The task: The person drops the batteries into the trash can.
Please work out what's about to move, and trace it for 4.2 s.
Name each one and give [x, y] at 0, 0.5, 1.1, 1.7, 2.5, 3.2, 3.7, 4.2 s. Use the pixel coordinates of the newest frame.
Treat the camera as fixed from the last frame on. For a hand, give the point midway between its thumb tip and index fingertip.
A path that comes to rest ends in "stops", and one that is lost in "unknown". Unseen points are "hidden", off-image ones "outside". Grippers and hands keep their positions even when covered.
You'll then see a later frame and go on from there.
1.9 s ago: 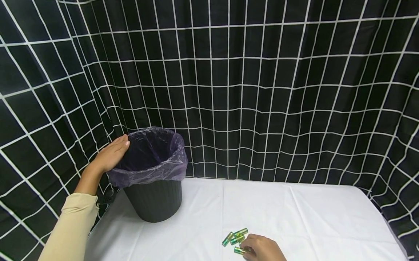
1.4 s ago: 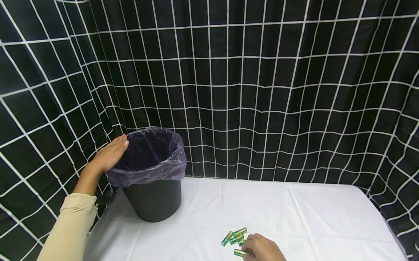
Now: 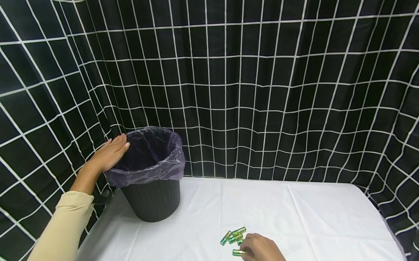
green and gold battery: [240, 252] [237, 252] [230, 248] [216, 232] [203, 204] [187, 185] [177, 170] [168, 161]
right hand: [248, 245] [244, 244] [239, 239] [227, 223] [215, 198] [201, 179] [192, 166] [184, 159]

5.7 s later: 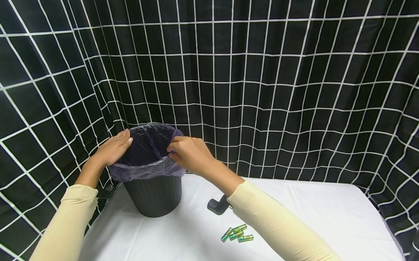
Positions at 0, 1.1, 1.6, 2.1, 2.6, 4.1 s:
right hand: [183, 151] [208, 176] [219, 193] [226, 204] [235, 214] [251, 224]

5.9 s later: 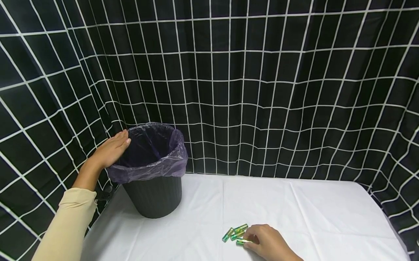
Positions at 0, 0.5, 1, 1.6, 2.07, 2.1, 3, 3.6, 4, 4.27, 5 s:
green and gold battery: [244, 242] [238, 240] [231, 231] [221, 220] [210, 209] [208, 208] [186, 186] [171, 170] [160, 162] [158, 157] [157, 149]
right hand: [250, 233] [245, 231] [238, 223] [229, 213] [218, 203] [217, 203] [198, 182] [185, 166] [177, 159] [175, 155] [174, 148]

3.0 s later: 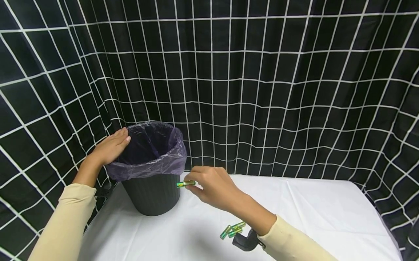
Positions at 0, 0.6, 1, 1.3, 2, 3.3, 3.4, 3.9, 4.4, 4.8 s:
green and gold battery: [186, 183] [172, 168] [161, 160] [159, 155] [158, 147] hidden hidden hidden hidden hidden
right hand: [197, 180] [185, 164] [177, 157] [175, 153] [173, 146] [191, 150] [194, 153] [209, 166] [227, 181] [237, 194]

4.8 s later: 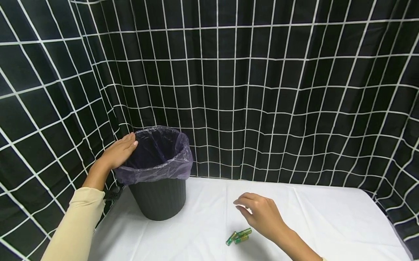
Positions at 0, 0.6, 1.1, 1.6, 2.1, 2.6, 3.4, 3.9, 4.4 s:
green and gold battery: [244, 233] [244, 233] [244, 233] [245, 232] [245, 232] [248, 233] [251, 233] [249, 227] [240, 218]
right hand: [243, 199] [253, 212] [253, 220] [254, 223] [254, 224] [257, 227] [258, 226] [256, 220] [249, 213]

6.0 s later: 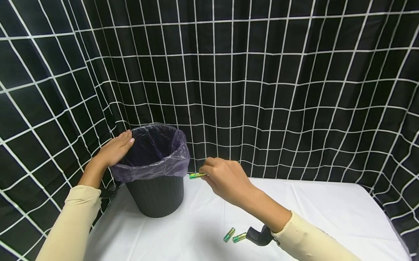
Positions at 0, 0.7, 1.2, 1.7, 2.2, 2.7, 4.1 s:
green and gold battery: [198, 175] [180, 155] [172, 150] hidden hidden hidden hidden
right hand: [212, 171] [197, 153] [188, 148] [185, 147] [191, 150] [202, 162] [228, 205]

